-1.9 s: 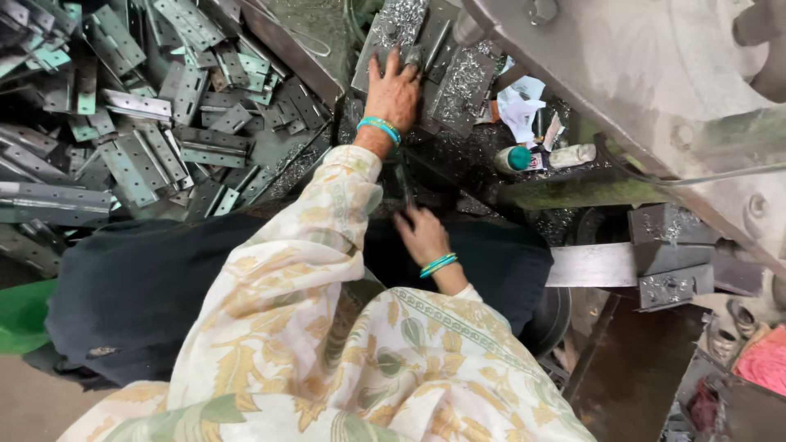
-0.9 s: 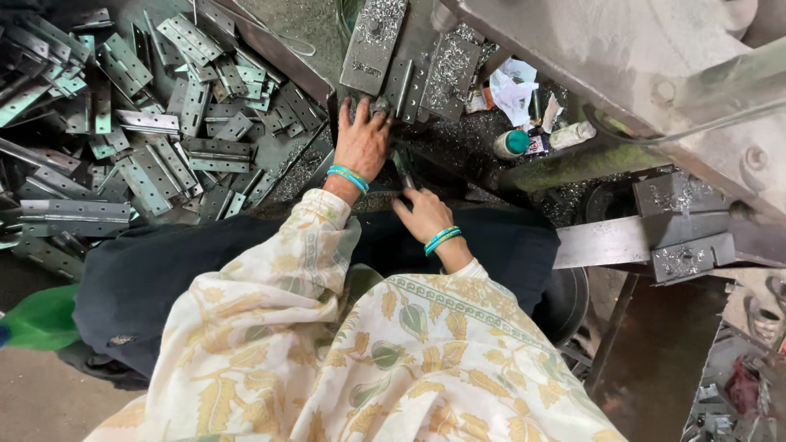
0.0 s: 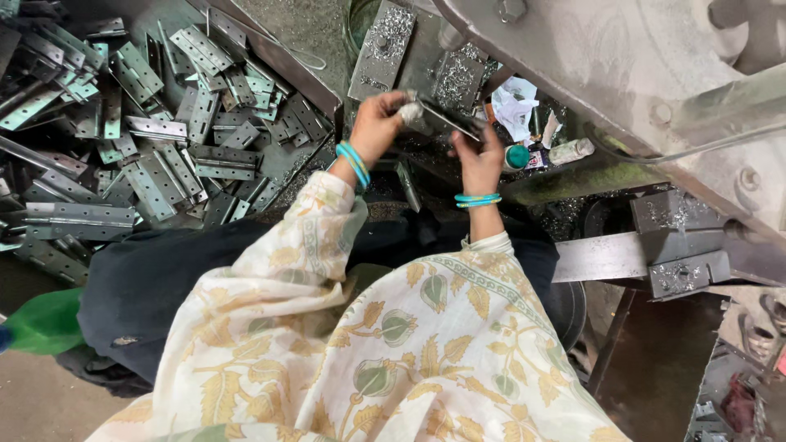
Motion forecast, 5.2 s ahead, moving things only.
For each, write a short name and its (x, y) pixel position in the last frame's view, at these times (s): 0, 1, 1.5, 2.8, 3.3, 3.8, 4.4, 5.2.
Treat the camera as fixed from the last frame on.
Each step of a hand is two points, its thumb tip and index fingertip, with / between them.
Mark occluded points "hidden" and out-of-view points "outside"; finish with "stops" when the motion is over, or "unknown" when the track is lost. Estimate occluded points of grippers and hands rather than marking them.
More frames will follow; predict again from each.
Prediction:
bent metal lever with black knob: (404, 177) (405, 192) (401, 189) (405, 181) (399, 193) (393, 192) (399, 187) (404, 184)
steel hinge with holes: (445, 119) (417, 93) (419, 81) (426, 56) (421, 66) (421, 66) (421, 66) hidden
steel hinge with holes: (222, 163) (222, 163) (222, 163) (222, 163) (222, 163) (222, 165) (220, 142) (410, 112)
left hand: (418, 111)/(420, 95) (404, 122)/(405, 109) (406, 113)/(410, 93) (410, 101)/(411, 86) (390, 107)/(395, 77) (242, 172)/(229, 148) (234, 151)/(234, 136) (397, 140)/(400, 116)
right hand: (454, 134)/(463, 118) (402, 235)/(406, 214) (404, 228)/(408, 211) (409, 219)/(415, 204) (401, 240)/(408, 221) (402, 235)/(404, 223) (401, 230)/(404, 219) (399, 227)/(408, 211)

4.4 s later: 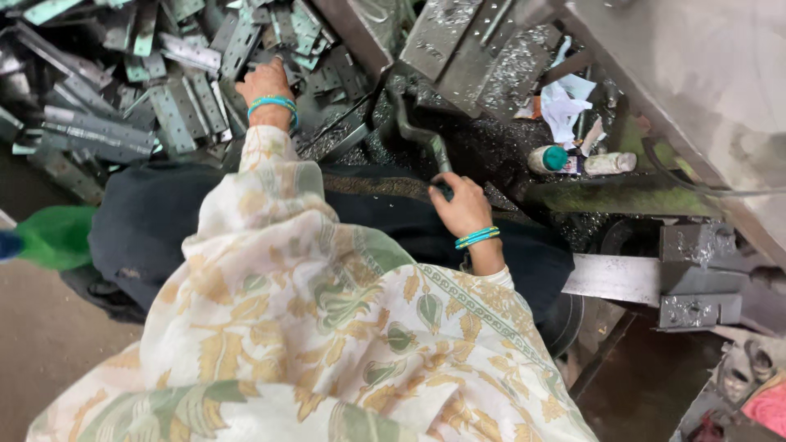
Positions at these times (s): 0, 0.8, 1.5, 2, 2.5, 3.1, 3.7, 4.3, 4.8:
bent metal lever with black knob: (437, 145) (451, 138) (431, 169) (428, 169) (427, 167) (426, 168) (436, 149) (433, 149) (436, 140)
steel hinge with holes: (264, 68) (461, 72) (475, 53) (478, 53) (480, 46) (488, 33) (465, 57) (444, 80) (481, 75)
left hand: (276, 80)/(278, 65) (443, 99)/(451, 74) (449, 93)/(454, 73) (453, 86)/(461, 66) (457, 75)/(463, 60) (462, 69)/(470, 48) (439, 96)/(447, 75) (432, 105)/(440, 86) (446, 69)/(445, 43)
right hand: (430, 189)/(435, 179) (429, 187)/(439, 174) (415, 218)/(419, 207) (414, 218)/(420, 206) (418, 215)/(428, 203) (415, 221)/(426, 200) (423, 195)/(432, 185) (422, 187)/(442, 151) (495, 94)/(506, 81)

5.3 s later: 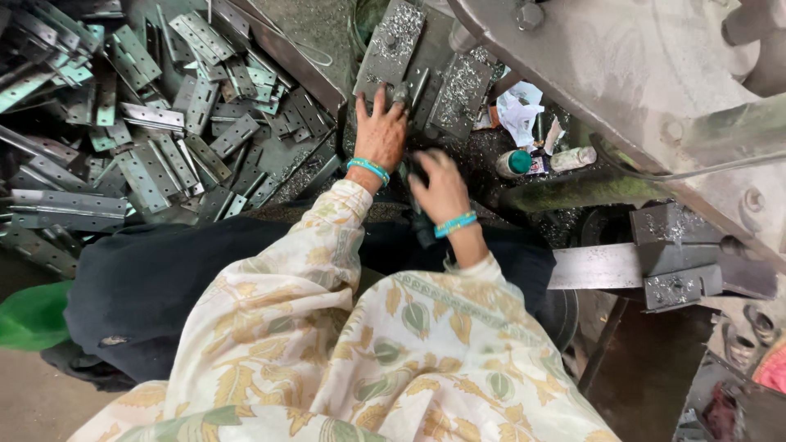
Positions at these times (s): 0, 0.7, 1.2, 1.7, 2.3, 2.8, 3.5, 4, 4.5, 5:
bent metal lever with black knob: (409, 184) (399, 192) (400, 200) (405, 200) (380, 211) (369, 218) (374, 212) (381, 203) (393, 195) (383, 192)
steel hinge with holes: (416, 93) (416, 83) (425, 75) (434, 66) (407, 78) (407, 78) (407, 78) (407, 78) hidden hidden
steel hinge with holes: (235, 135) (235, 135) (235, 135) (235, 135) (235, 135) (202, 159) (217, 150) (314, 105) (393, 117) (390, 101)
left hand: (402, 128)/(404, 108) (403, 116)/(405, 100) (405, 106)/(410, 90) (410, 107)/(414, 86) (355, 127)/(358, 90) (228, 162)/(205, 130) (236, 159)/(230, 120) (333, 101)/(308, 76) (387, 157)/(389, 123) (387, 129)/(388, 113)
right hand: (413, 178)/(418, 155) (402, 231)/(408, 215) (403, 237)/(408, 222) (405, 239)/(411, 223) (389, 245)/(395, 227) (388, 250)/(391, 236) (390, 247)/(392, 234) (386, 243)/(390, 229) (388, 234)/(394, 221) (387, 227)/(396, 214)

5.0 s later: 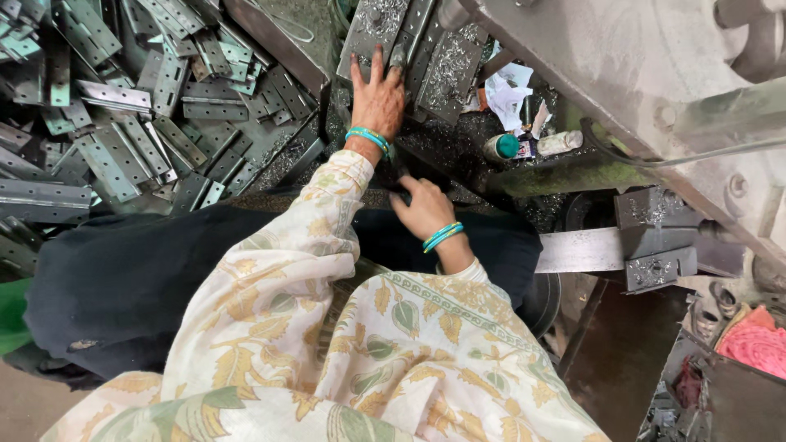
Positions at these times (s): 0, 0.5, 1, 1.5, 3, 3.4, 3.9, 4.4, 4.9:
bent metal lever with black knob: (395, 160) (394, 163) (395, 168) (388, 177) (390, 176) (394, 175) (394, 175) (395, 177) (393, 161)
steel hinge with holes: (407, 61) (417, 50) (426, 38) (422, 28) (392, 95) (430, 106) (414, 70) (410, 60) (409, 56)
left hand: (396, 96)/(397, 79) (401, 88)/(405, 68) (403, 74)/(408, 55) (404, 72)/(411, 48) (381, 117)/(386, 98) (395, 98)/(402, 79) (396, 117)/(398, 82) (400, 92)/(398, 78) (394, 94)/(394, 75)
right hand: (394, 199)/(402, 186) (395, 202)/(403, 190) (394, 205)/(403, 193) (386, 215)/(397, 201) (388, 198)/(403, 170) (443, 112)/(453, 99) (410, 125)/(412, 101) (392, 220)/(397, 198) (395, 193)/(402, 180)

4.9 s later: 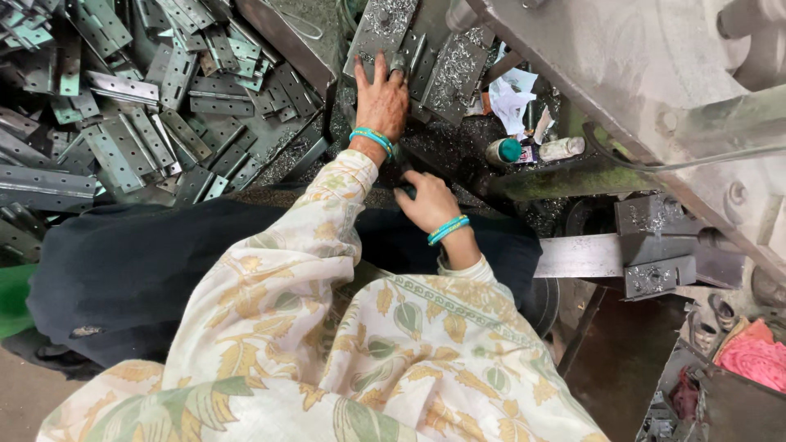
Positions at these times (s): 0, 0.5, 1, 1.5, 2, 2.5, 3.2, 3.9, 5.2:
bent metal lever with black knob: (398, 162) (397, 178) (390, 180) (391, 180) (388, 193) (383, 187) (392, 173) (403, 171) (404, 162)
steel hinge with holes: (415, 61) (416, 58) (416, 48) (427, 32) (432, 26) (428, 47) hidden hidden hidden
steel hinge with holes: (231, 149) (231, 149) (231, 149) (231, 149) (231, 149) (231, 149) (225, 140) (218, 131) (405, 87)
left hand: (399, 98)/(400, 80) (397, 97)/(400, 79) (405, 84)/(409, 66) (402, 80)/(407, 61) (412, 71)/(416, 52) (292, 113)/(281, 85) (235, 139)/(217, 103) (214, 121)/(208, 86) (394, 116)/(398, 96)
right hand: (398, 195)/(405, 182) (391, 222)/(396, 203) (389, 226)/(397, 209) (382, 228)/(385, 213) (385, 230)/(389, 218) (389, 223)/(394, 211) (395, 216)/(399, 207) (397, 217)/(400, 209) (394, 200)/(403, 193)

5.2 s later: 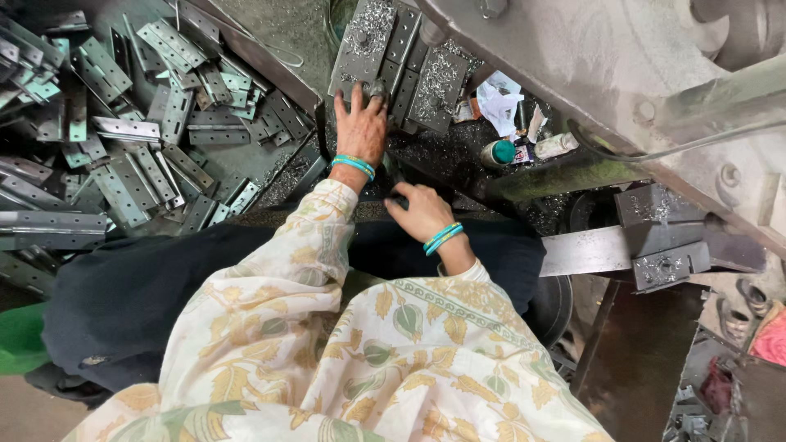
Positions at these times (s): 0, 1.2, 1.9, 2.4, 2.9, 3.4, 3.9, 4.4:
bent metal lever with black knob: (389, 165) (386, 191) (383, 195) (380, 201) (385, 189) (377, 176) (382, 171) (385, 171)
steel hinge with holes: (387, 92) (399, 69) (401, 63) (403, 59) (407, 44) (398, 50) (403, 54) (390, 108)
left hand: (380, 121)/(382, 101) (386, 103)/(388, 80) (385, 103)/(388, 83) (387, 93)/(390, 70) (392, 85)/(393, 66) (382, 96)/(387, 72) (391, 84)/(391, 71) (375, 145)/(378, 122)
right hand: (387, 203)/(396, 195) (383, 237)/(392, 225) (379, 238)/(388, 226) (378, 245)/(384, 233) (382, 230)/(388, 217) (379, 214)/(391, 206) stops

